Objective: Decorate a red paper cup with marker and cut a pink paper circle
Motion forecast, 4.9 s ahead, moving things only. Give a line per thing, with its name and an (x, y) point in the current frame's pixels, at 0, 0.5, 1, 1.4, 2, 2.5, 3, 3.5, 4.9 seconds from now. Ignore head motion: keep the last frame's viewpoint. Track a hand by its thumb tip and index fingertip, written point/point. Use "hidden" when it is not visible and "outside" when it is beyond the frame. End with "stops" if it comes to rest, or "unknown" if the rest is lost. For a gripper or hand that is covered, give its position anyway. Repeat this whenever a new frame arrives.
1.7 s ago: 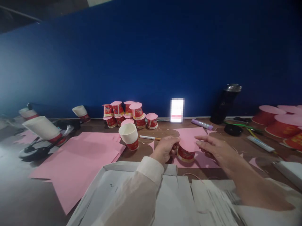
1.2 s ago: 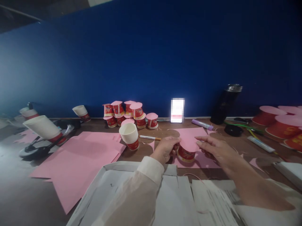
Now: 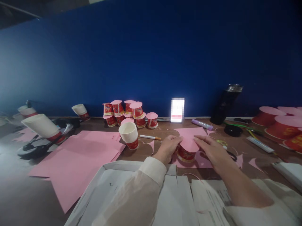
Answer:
left hand: (184, 135)/(180, 140) (184, 137)/(178, 135) (182, 138)/(188, 138) (182, 138)/(188, 138) (184, 139)/(188, 138) (189, 145)/(188, 137) (191, 148)/(188, 137) (191, 149)/(188, 138) (197, 162)/(191, 145)
right hand: (193, 137)/(192, 137) (194, 138)/(194, 131) (196, 139)/(189, 137) (196, 139)/(189, 137) (196, 140)/(189, 137) (193, 142)/(190, 137) (191, 147)/(189, 137) (190, 148)/(188, 137) (191, 147)/(189, 133)

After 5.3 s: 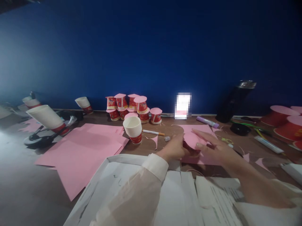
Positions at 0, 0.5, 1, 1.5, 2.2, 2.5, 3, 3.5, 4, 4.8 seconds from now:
right hand: (195, 142)/(192, 131) (194, 142)/(193, 130) (194, 142)/(192, 130) (194, 143)/(192, 130) (194, 143)/(192, 130) (194, 143)/(192, 130) (194, 142)/(192, 130) (200, 136)/(191, 130) (196, 139)/(191, 130) (205, 133)/(199, 124)

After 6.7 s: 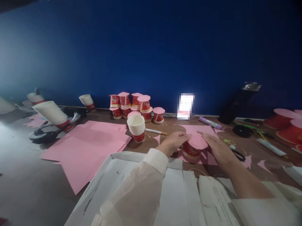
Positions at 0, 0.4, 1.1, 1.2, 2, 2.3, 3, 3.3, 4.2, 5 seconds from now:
left hand: (195, 134)/(190, 139) (196, 134)/(190, 140) (191, 130)/(190, 132) (191, 131)/(190, 132) (191, 132)/(190, 133) (191, 132)/(190, 134) (190, 131)/(191, 137) (190, 130)/(189, 137) (197, 134)/(191, 133) (198, 149)/(192, 133)
right hand: (203, 133)/(196, 131) (202, 134)/(195, 133) (195, 131)/(193, 128) (195, 131)/(193, 129) (193, 132)/(192, 129) (192, 132)/(191, 130) unknown

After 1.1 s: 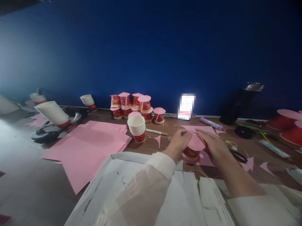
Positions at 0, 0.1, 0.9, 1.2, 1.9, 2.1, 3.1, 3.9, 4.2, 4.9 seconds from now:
left hand: (192, 131)/(191, 132) (192, 131)/(191, 133) (192, 133)/(192, 134) (192, 133)/(191, 134) (191, 131)/(192, 138) (191, 131)/(190, 138) (198, 135)/(193, 134) (199, 150)/(193, 134) (197, 143)/(190, 131) (196, 146)/(190, 131)

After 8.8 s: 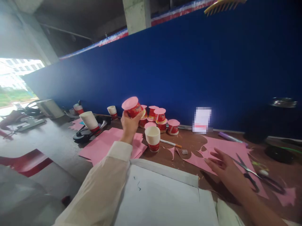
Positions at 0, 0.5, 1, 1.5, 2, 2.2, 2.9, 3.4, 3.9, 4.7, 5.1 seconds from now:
black-handled scissors: (253, 174) (253, 174) (253, 174) (253, 174) (253, 174) (253, 174) (263, 176) (252, 173) (253, 170) (293, 193) (293, 193)
right hand: (205, 157)/(212, 148) (206, 156)/(212, 150) (206, 156)/(212, 150) (207, 156)/(212, 150) (215, 156)/(217, 149) (221, 155)/(221, 149) (250, 169)/(246, 162) (248, 172)/(250, 170) (250, 175)/(249, 168) (206, 149)/(205, 147) unknown

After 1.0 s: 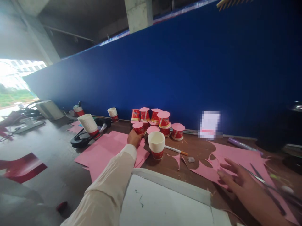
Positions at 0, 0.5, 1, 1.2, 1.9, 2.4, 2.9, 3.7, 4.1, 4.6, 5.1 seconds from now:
black-handled scissors: (266, 185) (266, 185) (266, 185) (266, 185) (267, 189) (267, 189) (272, 187) outside stops
pink paper sheet with cut-out edges: (237, 161) (237, 161) (237, 161) (237, 161) (237, 161) (237, 161) (237, 161) (245, 171) (247, 173) (251, 176) (251, 176)
right hand: (218, 168)/(222, 160) (219, 168)/(223, 159) (229, 168)/(229, 159) (236, 167)/(234, 159) (270, 184)/(263, 174) (268, 188)/(269, 184) (271, 192)/(268, 182) (216, 158)/(214, 155) unknown

